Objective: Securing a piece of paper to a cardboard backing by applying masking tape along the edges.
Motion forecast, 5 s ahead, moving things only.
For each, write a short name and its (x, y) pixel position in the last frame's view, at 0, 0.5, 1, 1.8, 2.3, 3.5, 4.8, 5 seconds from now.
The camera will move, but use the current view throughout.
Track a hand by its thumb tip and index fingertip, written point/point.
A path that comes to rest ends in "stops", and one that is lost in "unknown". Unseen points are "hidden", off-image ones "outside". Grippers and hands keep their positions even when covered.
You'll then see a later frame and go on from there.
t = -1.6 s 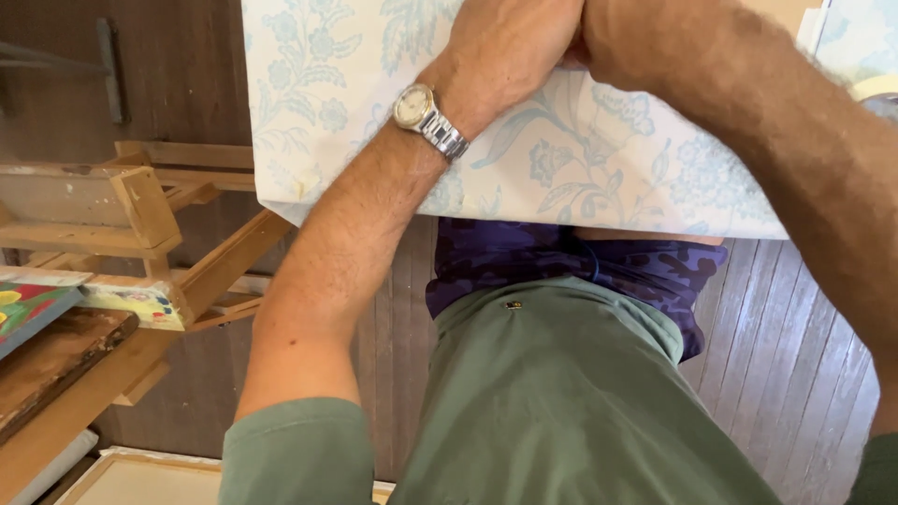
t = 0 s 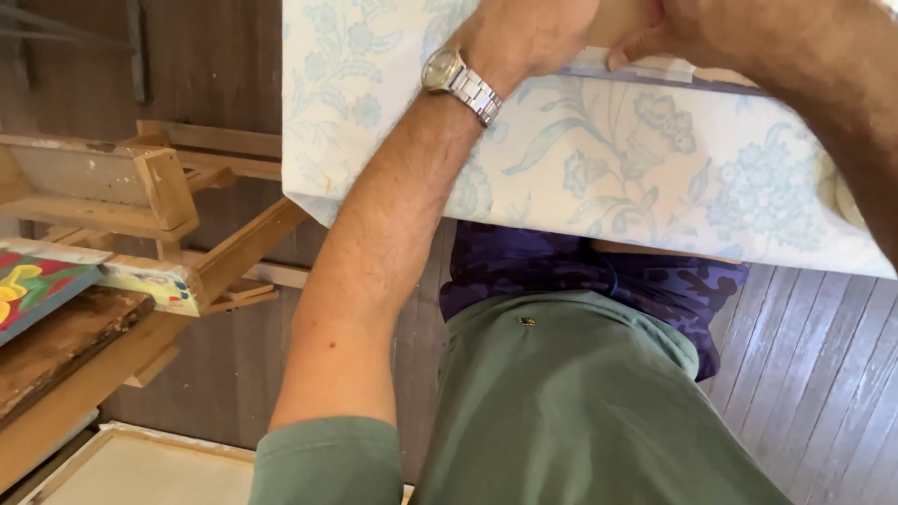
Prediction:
roll of masking tape: (847, 194) (847, 194) (847, 194) (834, 218) (856, 222) outside stops
small piece of masking tape: hidden hidden hidden hidden hidden (586, 158) outside outside

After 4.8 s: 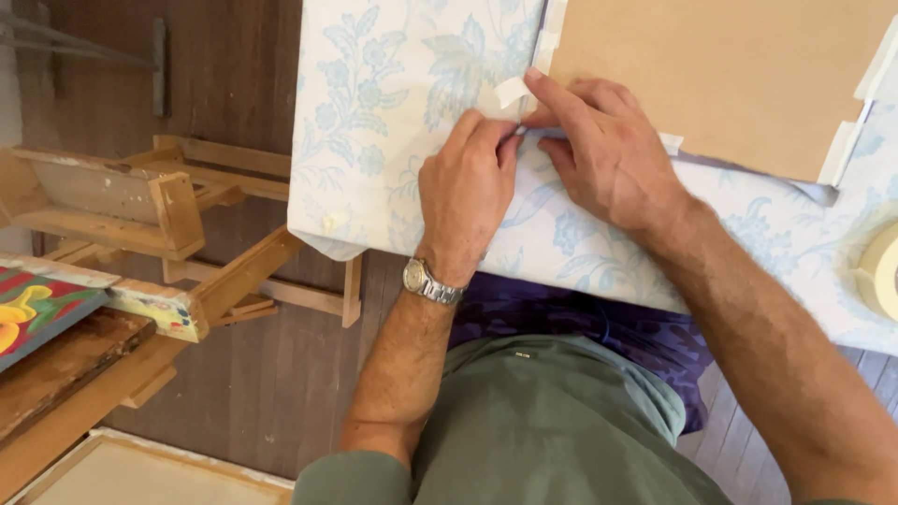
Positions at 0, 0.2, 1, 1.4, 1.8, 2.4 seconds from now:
small piece of masking tape: (511, 91) (528, 54) (528, 44) (522, 59) (525, 58) (550, 46)
left hand: (516, 137)/(510, 135) (510, 134)/(511, 131) (512, 130)/(509, 134) (513, 127)/(507, 132) (509, 123)/(496, 130) (521, 112)/(508, 128)
right hand: (553, 138)/(536, 77) (541, 144)/(553, 47) (547, 135)/(551, 44) (547, 134)/(547, 54) (550, 132)/(547, 56) (570, 136)/(572, 53)

